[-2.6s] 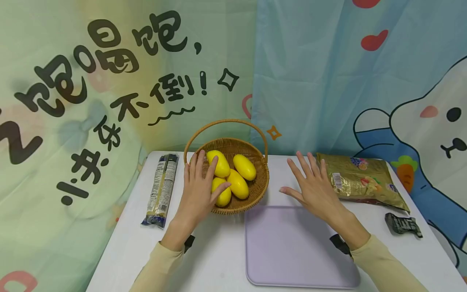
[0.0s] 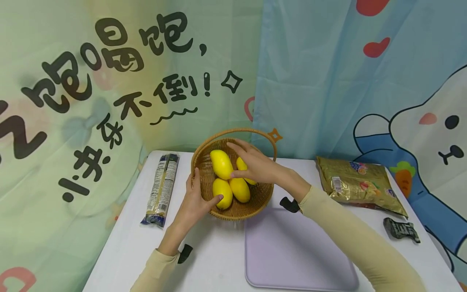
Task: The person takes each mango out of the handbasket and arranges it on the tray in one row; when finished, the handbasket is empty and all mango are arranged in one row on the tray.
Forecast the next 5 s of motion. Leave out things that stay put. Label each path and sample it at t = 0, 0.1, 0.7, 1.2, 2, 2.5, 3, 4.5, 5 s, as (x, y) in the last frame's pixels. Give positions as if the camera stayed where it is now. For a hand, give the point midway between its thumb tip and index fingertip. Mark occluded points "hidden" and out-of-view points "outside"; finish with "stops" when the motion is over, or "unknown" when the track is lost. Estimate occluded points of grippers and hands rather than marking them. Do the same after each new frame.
yellow mango: (222, 164) (222, 164) (222, 164) (220, 165) (220, 165) (221, 165) (230, 167) (270, 248) (258, 249)
right hand: (235, 159) (231, 159) (226, 161) (224, 162) (224, 164) (225, 164) (234, 166) (277, 244) (262, 245)

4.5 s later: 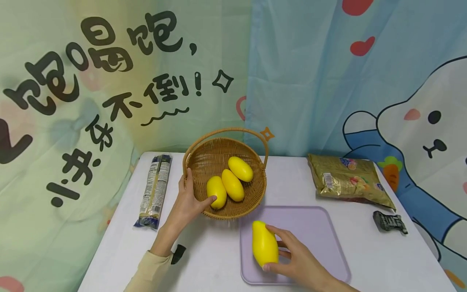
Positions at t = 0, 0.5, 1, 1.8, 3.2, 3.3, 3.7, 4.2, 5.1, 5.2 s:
yellow mango: (264, 245) (252, 247) stops
yellow mango: (240, 169) (240, 169) (240, 169) (240, 169) (239, 170) (239, 170) (239, 169) (236, 162) (251, 170) (255, 171)
right hand: (270, 241) (256, 243) (256, 244) (269, 200) (244, 172) (244, 171) (244, 171) (240, 167) (257, 176) (261, 178)

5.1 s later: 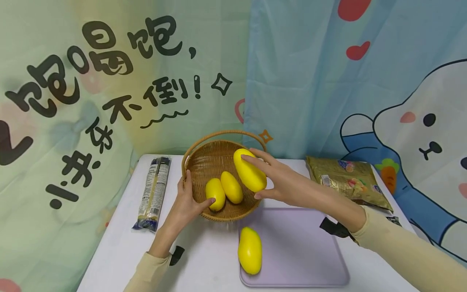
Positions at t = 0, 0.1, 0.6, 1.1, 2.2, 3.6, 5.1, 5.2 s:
yellow mango: (250, 170) (254, 172) (277, 194) (273, 235) (273, 243) stops
right hand: (255, 177) (259, 179) (282, 195) (278, 232) (279, 243) (282, 197) (233, 186) (232, 187)

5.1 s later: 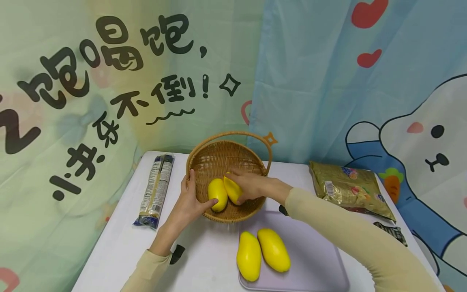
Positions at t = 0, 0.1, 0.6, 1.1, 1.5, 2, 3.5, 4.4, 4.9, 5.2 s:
yellow mango: (233, 188) (233, 188) (233, 186) (234, 185) (239, 179) (254, 181) (297, 239) (297, 247) stops
right hand: (236, 187) (236, 188) (236, 188) (238, 185) (243, 180) (259, 183) (302, 238) (302, 247) (305, 241) (312, 217)

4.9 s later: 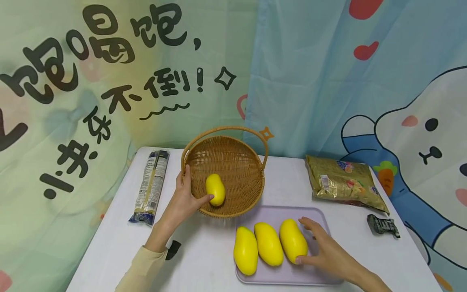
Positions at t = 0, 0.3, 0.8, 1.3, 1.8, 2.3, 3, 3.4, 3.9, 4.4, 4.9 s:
yellow mango: (215, 190) (215, 190) (215, 190) (215, 190) (215, 190) (215, 190) (214, 188) (220, 177) (244, 171) (282, 183) (314, 206)
right hand: (301, 235) (308, 211) (289, 184) (246, 161) (224, 167) (219, 181) (214, 184) (221, 173) (246, 168) (284, 181) (316, 202)

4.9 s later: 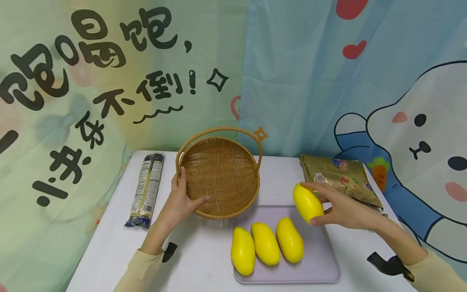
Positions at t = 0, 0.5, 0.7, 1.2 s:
yellow mango: (308, 204) (313, 229) (312, 234) (312, 235)
right hand: (309, 200) (313, 223) (313, 227) (312, 230)

